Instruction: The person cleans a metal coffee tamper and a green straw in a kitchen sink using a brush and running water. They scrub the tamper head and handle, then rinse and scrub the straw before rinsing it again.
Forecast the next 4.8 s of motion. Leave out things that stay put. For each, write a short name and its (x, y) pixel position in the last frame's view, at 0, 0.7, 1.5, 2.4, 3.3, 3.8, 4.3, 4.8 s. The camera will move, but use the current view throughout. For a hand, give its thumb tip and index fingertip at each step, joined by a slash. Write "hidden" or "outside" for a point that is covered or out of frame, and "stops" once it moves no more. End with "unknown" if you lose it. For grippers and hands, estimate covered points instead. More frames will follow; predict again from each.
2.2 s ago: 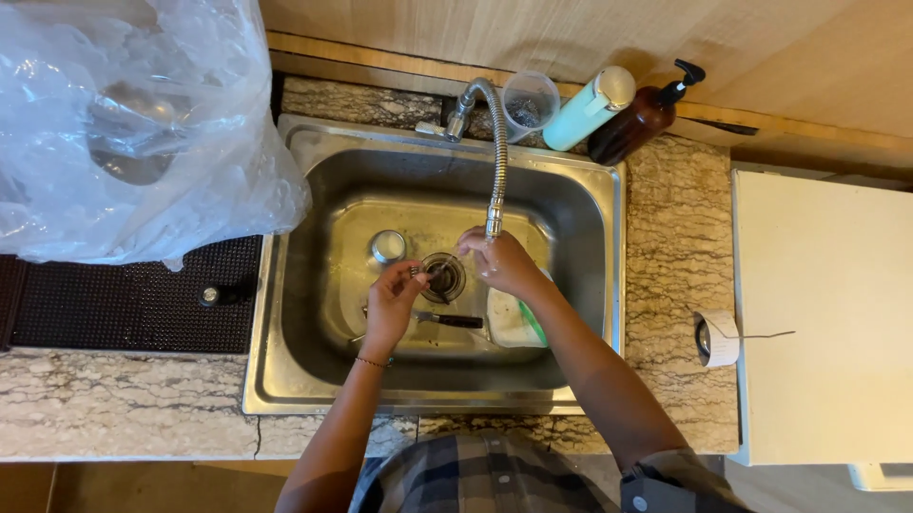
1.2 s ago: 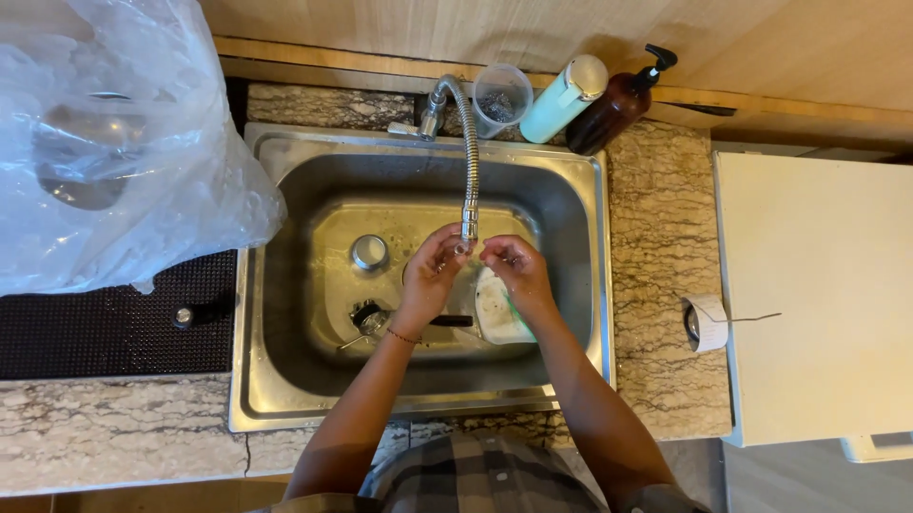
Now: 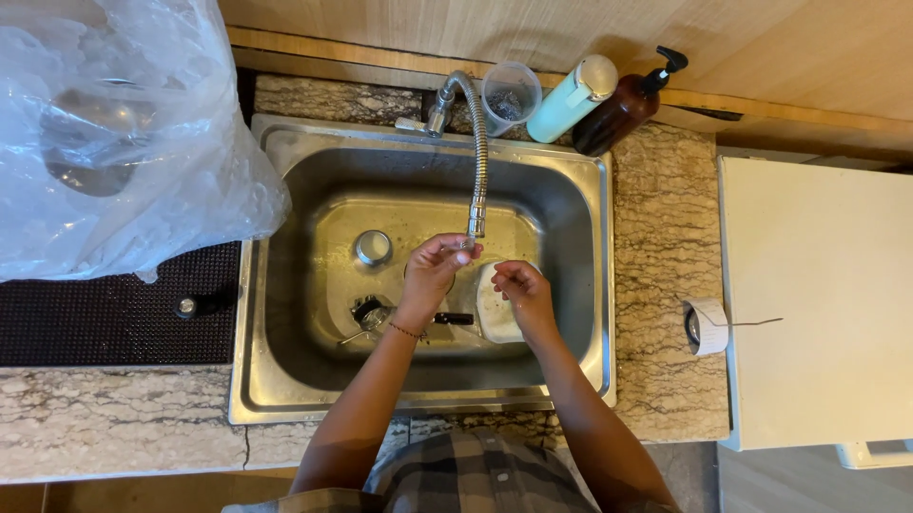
small metal ring: (465, 245) (474, 245) hidden hidden hidden (187, 330) stops
black and metal tamper body: (371, 315) (371, 315) (371, 315) (371, 315) (371, 315) (363, 320) (407, 322) (409, 323)
left hand: (470, 254)/(469, 236) (458, 240)/(474, 236) (465, 247)/(477, 251) (441, 267)/(448, 255) (192, 338)/(178, 330) (289, 350)/(286, 341) (412, 344)/(409, 291) (409, 345)/(412, 296)
right hand: (499, 277)/(498, 267) (479, 250)/(486, 231) (501, 272)/(508, 257) (473, 286)/(470, 277) (451, 325)/(450, 327) (378, 320)/(359, 307) (425, 315)/(420, 295) (431, 319)/(430, 321)

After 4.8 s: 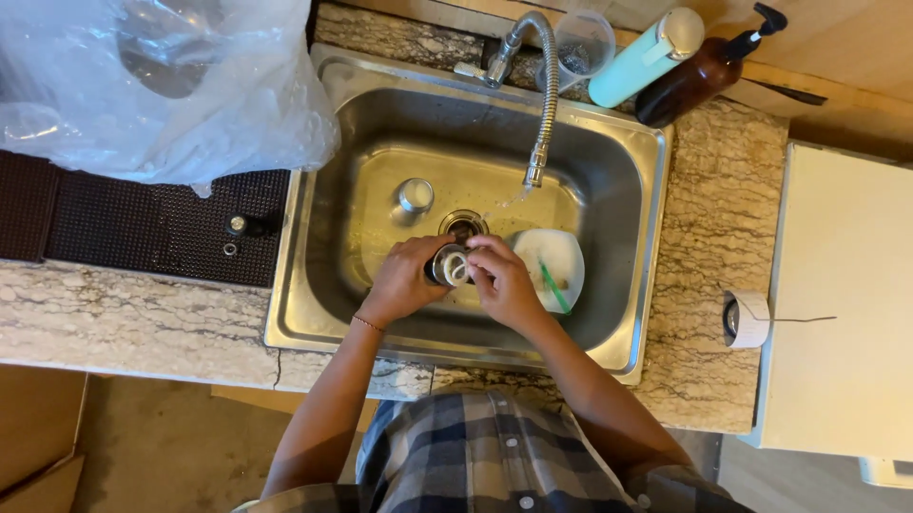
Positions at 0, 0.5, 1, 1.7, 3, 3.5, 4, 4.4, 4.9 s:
white plastic ring: (456, 268) (492, 216) (503, 207) (505, 214) hidden hidden hidden (505, 207) hidden
black and metal tamper body: (447, 266) (391, 264) (395, 259) (400, 252) stops
worn green sponge: hidden hidden hidden hidden (532, 188) (517, 226) (520, 193) (530, 240) (580, 254)
left hand: (443, 289)/(453, 240) (390, 274)/(391, 250) (419, 244)/(406, 238) (498, 193)/(520, 198) (516, 212)/(525, 216) (514, 196)/(512, 187) (489, 182)/(509, 183) (501, 188)/(518, 189) (539, 184)/(540, 184)
right hand: (470, 264)/(469, 266) (498, 217)/(502, 211) (507, 200)/(496, 186) (533, 265)/(529, 258) (540, 205)/(539, 200) (512, 200)/(507, 196) (516, 213)/(508, 205) (550, 245)/(535, 255) (601, 246)/(581, 254)

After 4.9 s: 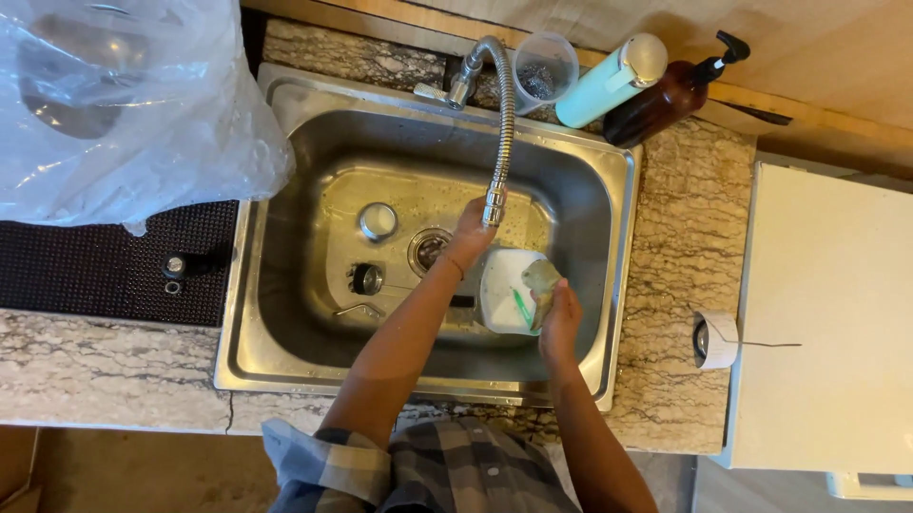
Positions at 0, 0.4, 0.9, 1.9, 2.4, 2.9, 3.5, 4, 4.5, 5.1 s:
white plastic ring: hidden hidden hidden (463, 232) (459, 232) (317, 250) (127, 273) stops
black and metal tamper body: (365, 278) (365, 278) (365, 278) (365, 278) (365, 278) (365, 278) (365, 278) (366, 276) (406, 287) (452, 297)
worn green sponge: (541, 285) (542, 280) (538, 280) (541, 283) (537, 280) (536, 281) (529, 282) (506, 289) hidden hidden
left hand: (499, 211)/(501, 210) (485, 187)/(497, 190) (474, 253)/(479, 227) (471, 217)/(473, 225) (457, 231)/(472, 222) (382, 292)/(389, 287) (119, 297)/(106, 253) (360, 298)/(368, 267) (400, 301)/(411, 265) (450, 312)/(466, 271)
right hand: (562, 277)/(542, 285) (563, 271)/(544, 280) (564, 268)/(545, 274) (568, 272)/(549, 278) (563, 268)/(547, 274) (559, 266)/(547, 270) (554, 269)/(539, 268) (510, 278)/(510, 279) (471, 291)/(478, 271) (449, 290)/(456, 268)

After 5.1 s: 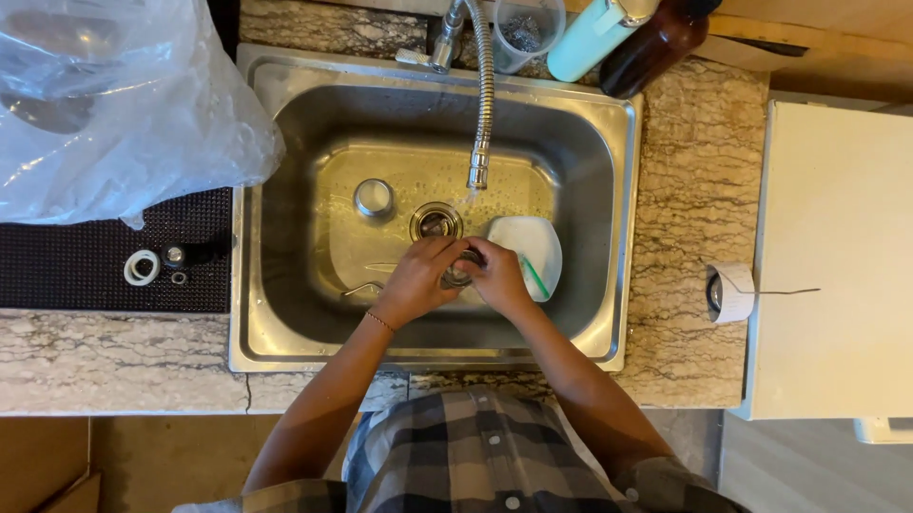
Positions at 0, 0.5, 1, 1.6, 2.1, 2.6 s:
black and metal tamper body: (459, 269) (460, 264) (448, 266) (377, 261) (361, 262) (361, 262)
small metal pin: hidden hidden hidden (455, 226) (454, 203) (465, 206)
left hand: (458, 284)/(470, 242) (452, 285)/(463, 245) (447, 276)/(456, 241) (371, 270)/(379, 244) (423, 238)/(437, 237) (469, 209)/(477, 198)
right hand: (455, 262)/(461, 240) (450, 267)/(466, 243) (446, 261)/(451, 260) (467, 234)/(473, 224) (468, 214)/(472, 201) (533, 276)/(529, 264)

